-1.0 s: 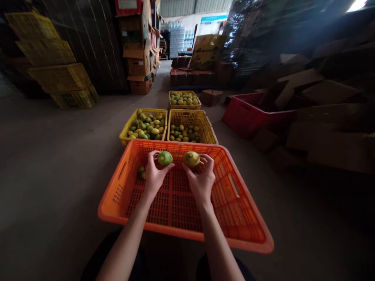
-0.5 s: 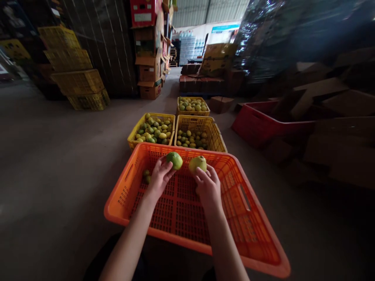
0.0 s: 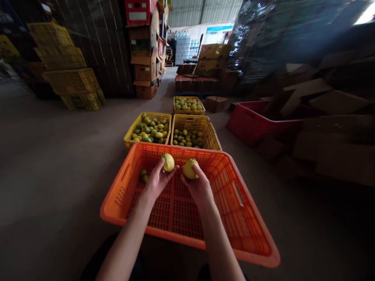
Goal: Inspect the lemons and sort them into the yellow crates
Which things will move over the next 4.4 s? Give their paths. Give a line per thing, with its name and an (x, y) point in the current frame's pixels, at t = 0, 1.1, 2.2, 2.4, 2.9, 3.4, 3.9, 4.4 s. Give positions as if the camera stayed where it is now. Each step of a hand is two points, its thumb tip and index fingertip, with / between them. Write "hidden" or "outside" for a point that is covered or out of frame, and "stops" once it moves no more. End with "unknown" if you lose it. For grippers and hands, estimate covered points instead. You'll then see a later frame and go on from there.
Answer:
green and yellow lemon: (168, 162) (166, 167) (174, 169) (190, 169) (183, 179) (185, 175) (162, 188) hidden
pale yellow pear-shaped lemon: (190, 169) (192, 173) (163, 166) (160, 169) (159, 174) (160, 175) (147, 172) (147, 171)
left hand: (163, 158)/(168, 156) (162, 159)/(171, 161) (161, 160)/(167, 160) (155, 161)/(163, 157) (155, 167)/(155, 159) (156, 168)/(157, 160) (142, 168)/(144, 159) (143, 169)/(145, 160)
right hand: (194, 163)/(193, 164) (199, 162)/(191, 166) (168, 175)/(174, 162) (192, 166)/(186, 160) (186, 170)/(182, 167) (188, 168)/(184, 166) (165, 182)/(163, 180) (159, 161)/(161, 161)

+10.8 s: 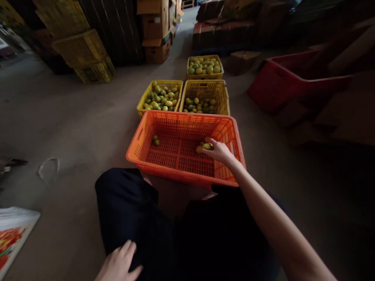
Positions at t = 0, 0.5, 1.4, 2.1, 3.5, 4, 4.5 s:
oval yellow lemon: (207, 146) (203, 156) (228, 155) (218, 143) hidden (211, 126) (210, 128)
green lemon: (156, 142) (156, 142) (159, 143) (171, 145) (194, 133) (191, 123) (188, 124)
left hand: (136, 267)/(137, 252) (142, 267)/(145, 256) (159, 146)/(162, 143) (174, 144)/(173, 143) (190, 123)/(194, 129) (185, 114)/(190, 120) (182, 117)/(192, 116)
right hand: (202, 149)/(205, 146) (199, 159)/(201, 155) (230, 151)/(227, 149) (221, 137)/(217, 138) unknown

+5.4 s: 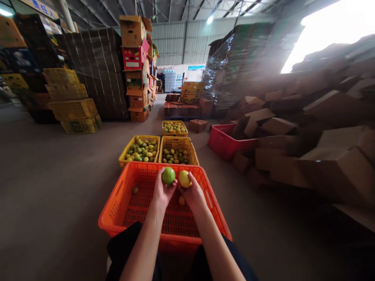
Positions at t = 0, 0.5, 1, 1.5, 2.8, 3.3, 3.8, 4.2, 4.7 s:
oval yellow lemon: (185, 179) (188, 184) (190, 183) (186, 184) hidden (169, 177) (163, 175) (164, 174) (160, 177)
green lemon: (168, 176) (167, 177) (169, 174) (164, 179) (169, 183) (191, 175) (184, 176) (180, 177) (188, 179)
left hand: (164, 168)/(169, 171) (163, 173)/(169, 170) (164, 172)/(169, 169) (160, 174)/(166, 173) (162, 175)/(168, 169) (162, 170)/(165, 169) (156, 172)/(162, 168) (159, 172)/(164, 167) (157, 172)/(161, 166)
right hand: (186, 171)/(186, 174) (188, 175)/(187, 177) (191, 174)/(188, 179) (187, 174)/(185, 179) (158, 189)/(166, 174) (190, 170)/(185, 171) unknown

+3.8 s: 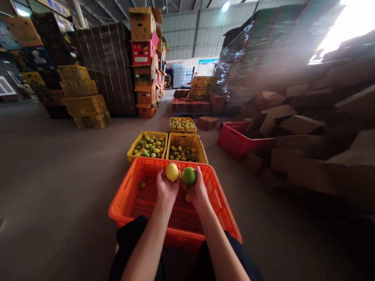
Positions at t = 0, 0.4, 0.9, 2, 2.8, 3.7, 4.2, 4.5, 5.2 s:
green lemon: (194, 174) (189, 175) (198, 177) (197, 178) (199, 179) (192, 178) (195, 177) (193, 177) (203, 178)

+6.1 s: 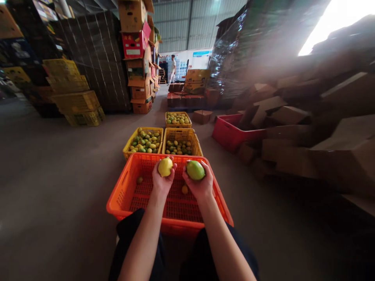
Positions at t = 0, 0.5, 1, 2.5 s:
green lemon: (195, 170) (186, 173) stops
left hand: (162, 161)/(167, 154) (158, 165)/(158, 156) (161, 165)/(163, 158) (159, 167)/(160, 164)
right hand: (199, 162)/(195, 162) (193, 166)/(190, 161) (191, 166)/(185, 160) (191, 168)/(187, 164)

